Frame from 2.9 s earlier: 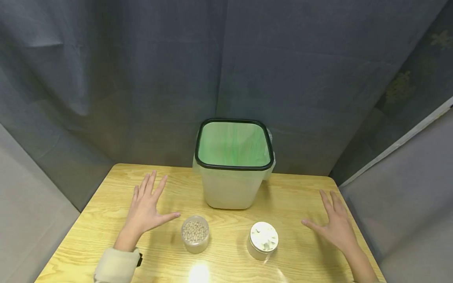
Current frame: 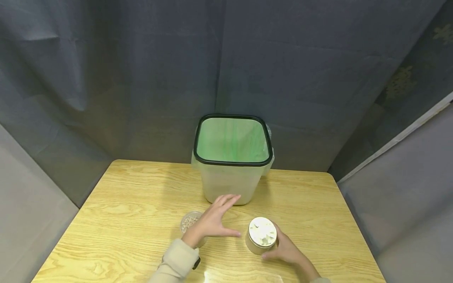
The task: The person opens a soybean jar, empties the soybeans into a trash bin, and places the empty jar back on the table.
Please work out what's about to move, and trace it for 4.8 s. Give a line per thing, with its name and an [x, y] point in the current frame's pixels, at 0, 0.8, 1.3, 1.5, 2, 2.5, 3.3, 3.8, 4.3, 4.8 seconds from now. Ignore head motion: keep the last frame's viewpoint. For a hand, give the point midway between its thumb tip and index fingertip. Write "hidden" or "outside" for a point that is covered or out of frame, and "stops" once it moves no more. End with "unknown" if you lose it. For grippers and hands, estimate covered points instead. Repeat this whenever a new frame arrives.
clear jar of yellow soybeans: [261, 238] [267, 235] [269, 227] [268, 225] [267, 224] [265, 222] stops
round shiny metal lid: [263, 231] [265, 227] [264, 221] [262, 220] [260, 220] [258, 218] [255, 218] [254, 213] [257, 216] [255, 213]
left hand: [247, 212] [257, 214] [264, 217] [267, 219] [269, 218] [268, 218] [266, 217] [265, 211] [263, 216] [265, 209]
right hand: [269, 233] [270, 228] [271, 223] [270, 222] [269, 220] [268, 219] [267, 220] [266, 217] stops

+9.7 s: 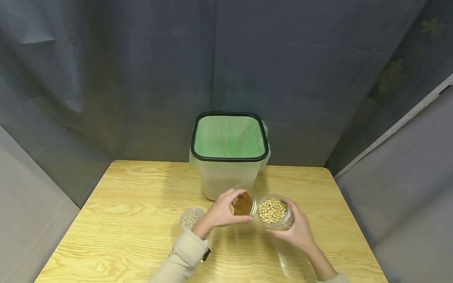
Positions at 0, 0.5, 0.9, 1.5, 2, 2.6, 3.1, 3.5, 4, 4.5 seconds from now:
clear jar of yellow soybeans: [276, 214] [284, 212] stops
round shiny metal lid: [244, 205] [243, 213] [242, 221] [241, 230] [239, 233] stops
left hand: [256, 203] [253, 210] [251, 218] [249, 225] [249, 226] [250, 216] [250, 208] [247, 198] [236, 185] [220, 174]
right hand: [280, 212] [288, 211] stops

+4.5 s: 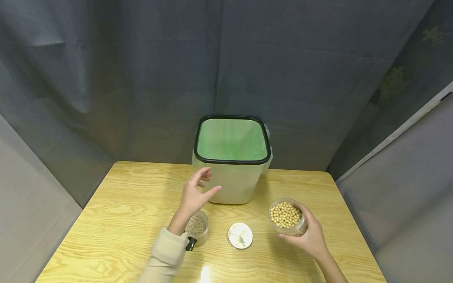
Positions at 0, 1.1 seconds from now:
left hand: [223, 176] [208, 146]

